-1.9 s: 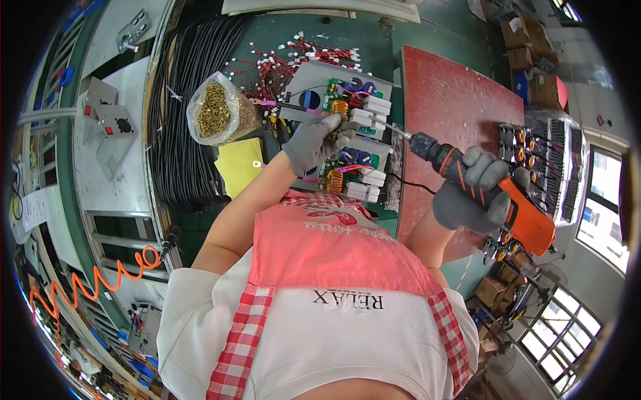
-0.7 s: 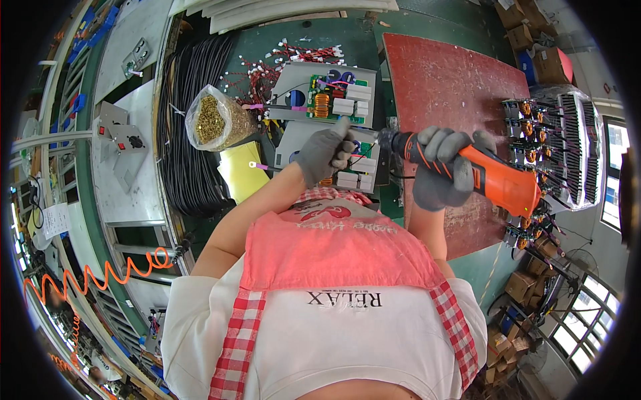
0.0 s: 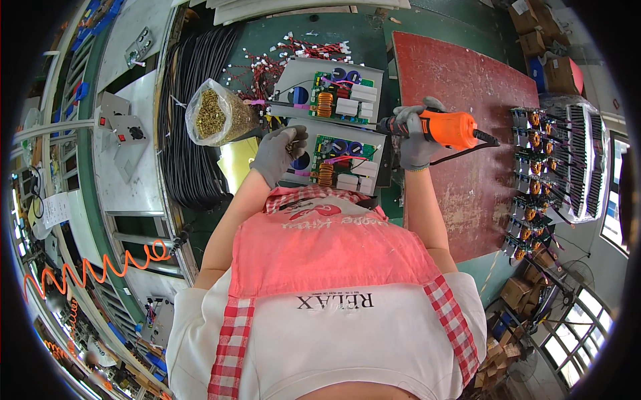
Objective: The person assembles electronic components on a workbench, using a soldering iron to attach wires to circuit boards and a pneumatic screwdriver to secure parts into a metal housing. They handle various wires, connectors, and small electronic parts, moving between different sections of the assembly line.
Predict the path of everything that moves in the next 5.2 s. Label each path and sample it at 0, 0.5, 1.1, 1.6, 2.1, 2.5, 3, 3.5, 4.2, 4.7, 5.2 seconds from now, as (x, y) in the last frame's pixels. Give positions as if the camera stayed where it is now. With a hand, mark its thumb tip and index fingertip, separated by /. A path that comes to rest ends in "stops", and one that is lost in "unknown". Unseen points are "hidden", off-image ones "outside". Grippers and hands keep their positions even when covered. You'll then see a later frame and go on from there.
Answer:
orange and black electric screwdriver: (431, 127) (425, 122) (418, 118) (436, 120) (433, 118) (426, 109) (405, 102) (397, 131) (364, 118) (366, 112) (345, 86)
handful of brass screws: (292, 147) hidden hidden hidden hidden hidden hidden (299, 140) (292, 149) (295, 149) (308, 155)
left hand: (291, 130)/(301, 128) (306, 117)/(305, 114) (309, 120)/(305, 119) (315, 117)/(306, 112) (315, 115)/(307, 110) (315, 116)/(308, 111) (310, 114)/(307, 106) (294, 128)/(303, 122) (286, 124)/(300, 125) (286, 125)/(303, 122) (300, 142)/(305, 135)
right hand: (410, 115)/(427, 99) (405, 110)/(422, 96) (388, 109)/(407, 92) (417, 106)/(435, 94) (415, 103)/(434, 91) (402, 103)/(415, 85) (377, 107)/(381, 87) (387, 133)/(398, 77) (353, 122)/(357, 71) (357, 109)/(359, 64) (320, 85)/(331, 59)

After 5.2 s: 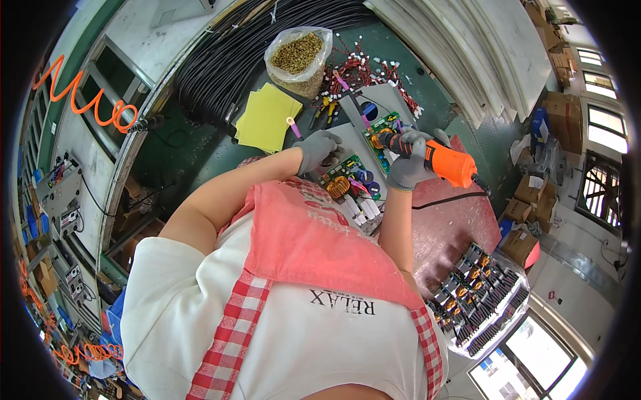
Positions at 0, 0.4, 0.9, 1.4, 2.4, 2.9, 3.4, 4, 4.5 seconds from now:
orange and black electric screwdriver: (431, 155) (427, 154) (419, 130) (452, 193) (477, 228) (469, 192) (467, 169) (484, 177) (424, 262)
handful of brass screws: (330, 158) (328, 157) (327, 158) (335, 153) (356, 168) (303, 134) (304, 137) (287, 141) (273, 93)
left hand: (335, 144)/(341, 142) (336, 141)/(342, 146) (337, 146)/(342, 146) (347, 137)/(355, 141) (374, 143)/(380, 166) (309, 119)/(316, 128) (310, 123)/(316, 130) (291, 125)/(298, 128) (278, 76)/(291, 74)
right hand: (418, 138)/(440, 131) (417, 137)/(436, 130) (393, 120)/(407, 108) (446, 180)/(469, 162) (478, 214)/(497, 208) (466, 175)/(479, 176) (449, 155)/(460, 150) (474, 164)/(483, 162) (438, 272)/(435, 269)

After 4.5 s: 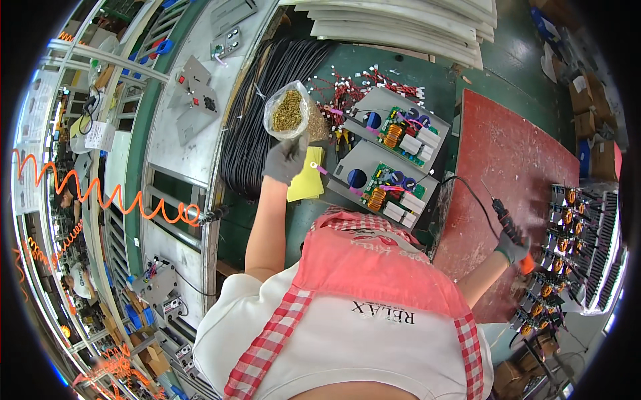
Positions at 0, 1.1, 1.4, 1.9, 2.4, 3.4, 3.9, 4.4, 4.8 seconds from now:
orange and black electric screwdriver: (511, 232) (487, 249) stops
loose bunch of red and black wires: (343, 96) (354, 99) (342, 96) (325, 79) (325, 82) (326, 92) (321, 82) (312, 86) (306, 75)
red and black wire with white connectors: hidden hidden hidden hidden hidden hidden (349, 77) (343, 89) (375, 124)
left hand: (287, 137)/(296, 130) (345, 96)/(340, 95) (342, 88)/(342, 89) (326, 70)/(330, 72) (328, 65)/(333, 69) (330, 76)/(335, 79) (311, 66)/(313, 71) (310, 69)/(317, 71) (299, 55)/(307, 57)
right hand: (528, 235)/(524, 234) (451, 117)/(447, 117) (344, 97)/(351, 92) (326, 81)/(333, 81) (329, 85)/(334, 85) (335, 84)/(338, 78) (349, 75)/(343, 81) (325, 92)/(330, 93) (373, 95)/(371, 97)

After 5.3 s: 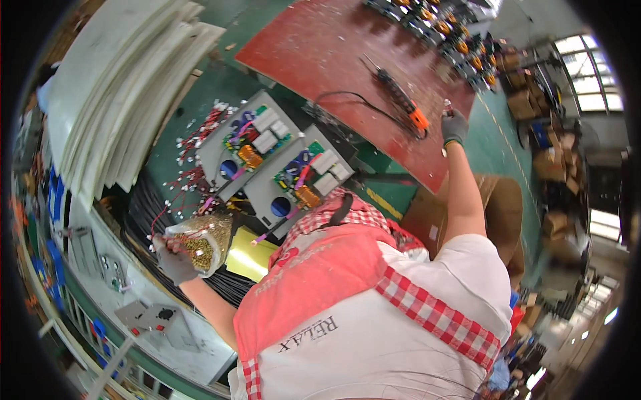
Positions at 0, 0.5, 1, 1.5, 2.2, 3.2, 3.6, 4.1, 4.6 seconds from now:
loose bunch of red and black wires: (174, 235) (172, 230) (161, 221) (160, 205) (183, 186) (171, 200) stops
bundle of twisted red and black wires: (209, 124) (209, 124) (209, 124) (209, 127) (208, 130) (166, 173) (178, 169) (189, 187) (162, 196)
small piece of beige tape: (446, 104) (436, 148) (438, 150) stops
small piece of beige tape: hidden hidden hidden hidden hidden hidden (185, 164) (249, 83) (447, 141)
red and black wire with white connectors: (448, 112) (440, 155) (352, 136) (152, 129) hidden hidden hidden hidden hidden
left hand: (154, 235)/(160, 236) (152, 226)/(158, 224) (149, 220)/(153, 222) (146, 204)/(152, 204) (183, 187)/(182, 195) (143, 159)/(156, 139) (159, 154)/(178, 144) (164, 179)/(173, 179) (140, 197)/(148, 192)
right hand: (442, 110)/(446, 112) (439, 152)/(442, 153) (429, 129)/(431, 125) (152, 138)/(151, 146) (218, 120)/(212, 121) (170, 160)/(172, 157) (181, 162)/(184, 153) (264, 71)/(261, 74) (450, 139)/(447, 142)

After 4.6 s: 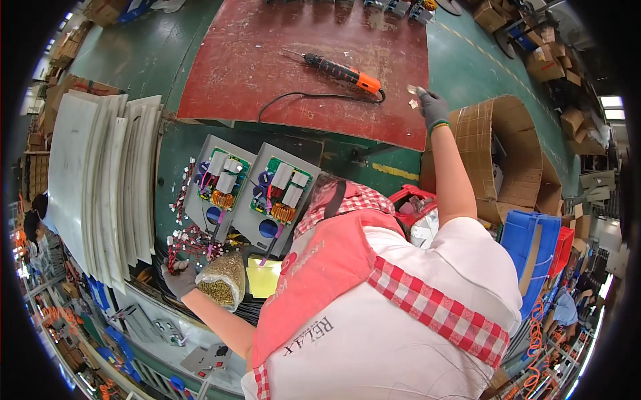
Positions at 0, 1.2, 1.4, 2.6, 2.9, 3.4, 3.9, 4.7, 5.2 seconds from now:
bundle of twisted red and black wires: (175, 256) (162, 224) (161, 202) (180, 191) stops
red and black wire with white connectors: hidden hidden hidden (170, 244) (188, 253) (180, 225) (195, 221) (213, 208) (198, 197)
red and black wire with white connectors: hidden hidden hidden hidden hidden hidden hidden (202, 263) (255, 263)
left hand: (159, 264)/(163, 257) (158, 239)/(158, 231) (157, 219)/(159, 214) (190, 229)/(190, 221) (203, 228)/(189, 224) (177, 225)/(178, 225) (195, 237)/(196, 239) (187, 261)/(186, 261) (239, 265)/(235, 252)
right hand: (416, 87)/(415, 90) (418, 98)/(416, 108) (415, 99)/(414, 108) (185, 201)/(163, 199) (213, 225)/(196, 233) (202, 199)/(193, 198) (213, 199)/(208, 198) (223, 185)/(219, 184) (202, 195)/(199, 193)

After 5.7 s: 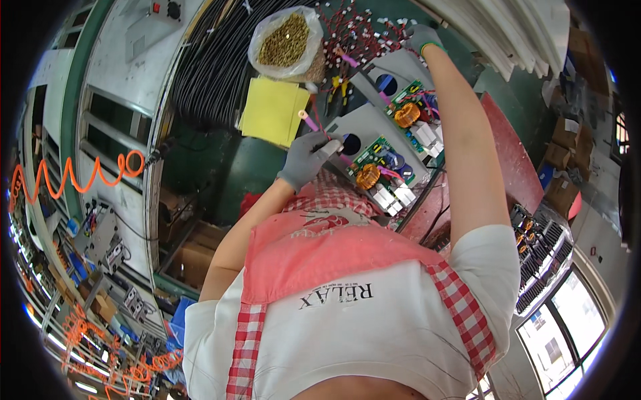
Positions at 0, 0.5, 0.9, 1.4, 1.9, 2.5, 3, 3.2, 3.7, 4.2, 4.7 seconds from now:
red and black wire with white connectors: (317, 124) (315, 157) (312, 173) (319, 169) (320, 160) (360, 165) (355, 159) (354, 155) (348, 153) (335, 156) (330, 150)
left hand: (336, 144)/(339, 142) (341, 159)/(340, 157) (343, 171)/(338, 167) (345, 170)/(344, 164) (345, 167)/(343, 160) (349, 167)/(353, 161) (349, 166)/(351, 158) (350, 165)/(352, 157) (354, 172)/(350, 162) (354, 172)/(352, 159) (352, 177)/(356, 158)
right hand: (403, 42)/(408, 36) (418, 34)/(417, 26) (448, 29)/(445, 23) (452, 69)/(449, 52) (401, 142)/(391, 129) (376, 165)/(378, 162) (375, 166)/(379, 162) (375, 165)/(376, 161) (372, 164)/(372, 160) (370, 157)/(371, 154) (366, 164)/(362, 159)

